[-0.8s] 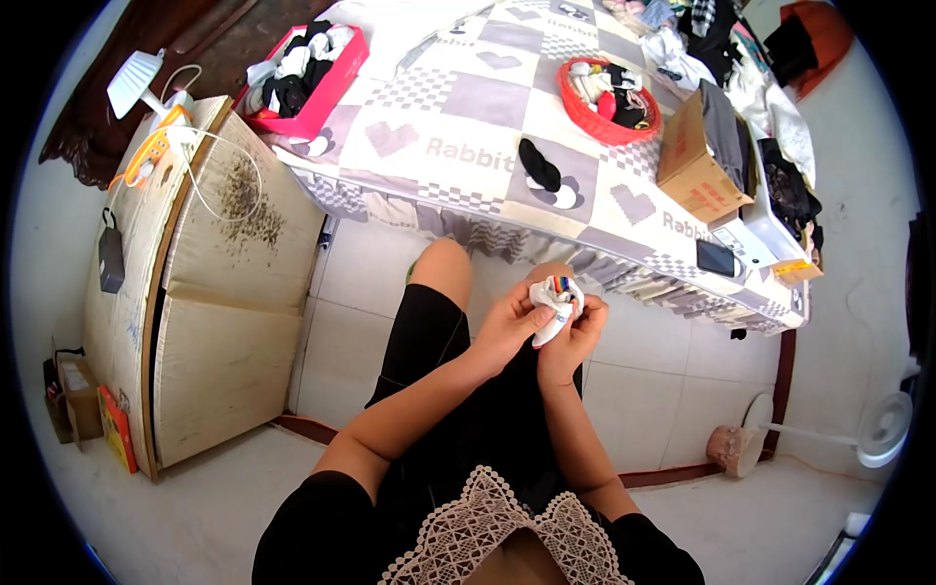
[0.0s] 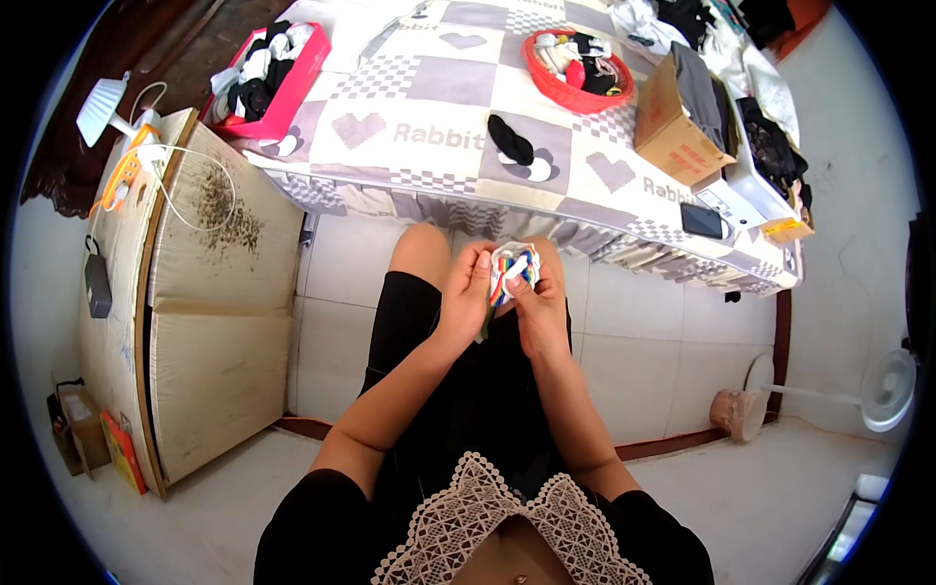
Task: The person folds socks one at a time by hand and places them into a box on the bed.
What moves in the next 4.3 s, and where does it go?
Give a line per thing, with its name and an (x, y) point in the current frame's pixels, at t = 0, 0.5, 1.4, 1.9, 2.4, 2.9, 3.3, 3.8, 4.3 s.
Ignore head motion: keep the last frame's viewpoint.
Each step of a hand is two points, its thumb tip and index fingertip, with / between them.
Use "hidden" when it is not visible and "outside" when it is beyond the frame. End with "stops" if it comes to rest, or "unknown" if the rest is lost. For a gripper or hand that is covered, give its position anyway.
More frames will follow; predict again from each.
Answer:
white sock with colored stripes: (512, 273) (517, 278) (521, 260) (517, 283) (494, 268) (452, 246) (253, 125) (228, 100) hidden
left hand: (495, 264)/(498, 246) (512, 281)/(502, 266) (503, 264)/(514, 253) (517, 297)/(506, 278) (483, 267)/(475, 264) (440, 270)/(433, 259) (258, 138)/(246, 136) (247, 113)/(225, 108) (440, 160)/(442, 140)
right hand: (508, 274)/(511, 254) (542, 273)/(540, 270) (525, 275)/(544, 270) (527, 279)/(534, 278) (503, 277)/(516, 275) (457, 250)/(466, 241) (403, 266)/(398, 263) (462, 258)/(463, 253) (507, 163)/(509, 160)

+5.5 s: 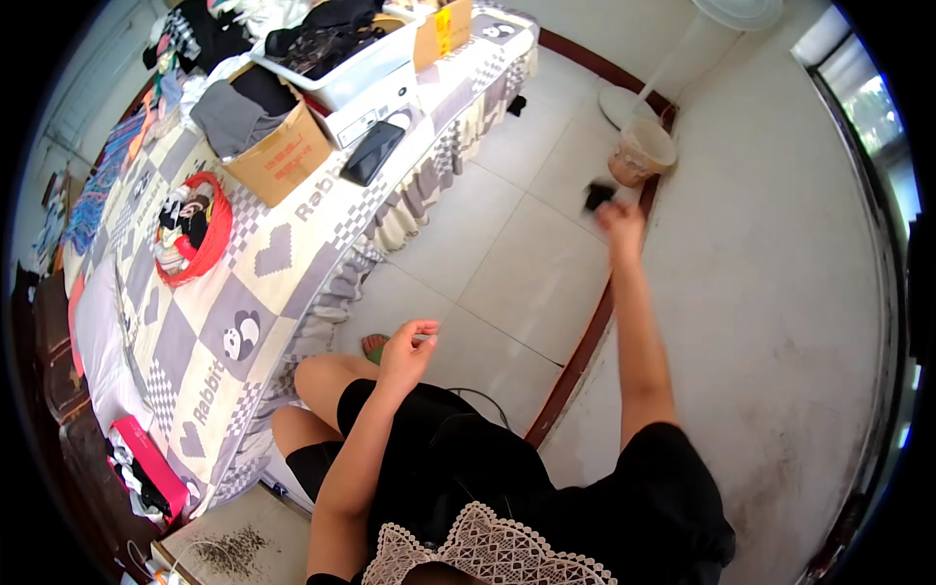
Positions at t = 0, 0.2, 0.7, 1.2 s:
black sock: (600, 195) (676, 128) hidden hidden
left hand: (434, 341)/(433, 327) (442, 344)/(442, 329) (377, 353)/(376, 340) (253, 382)/(248, 375)
right hand: (601, 204)/(611, 199) (653, 158)/(661, 156) (385, 318)/(381, 315) (310, 378)/(301, 358)

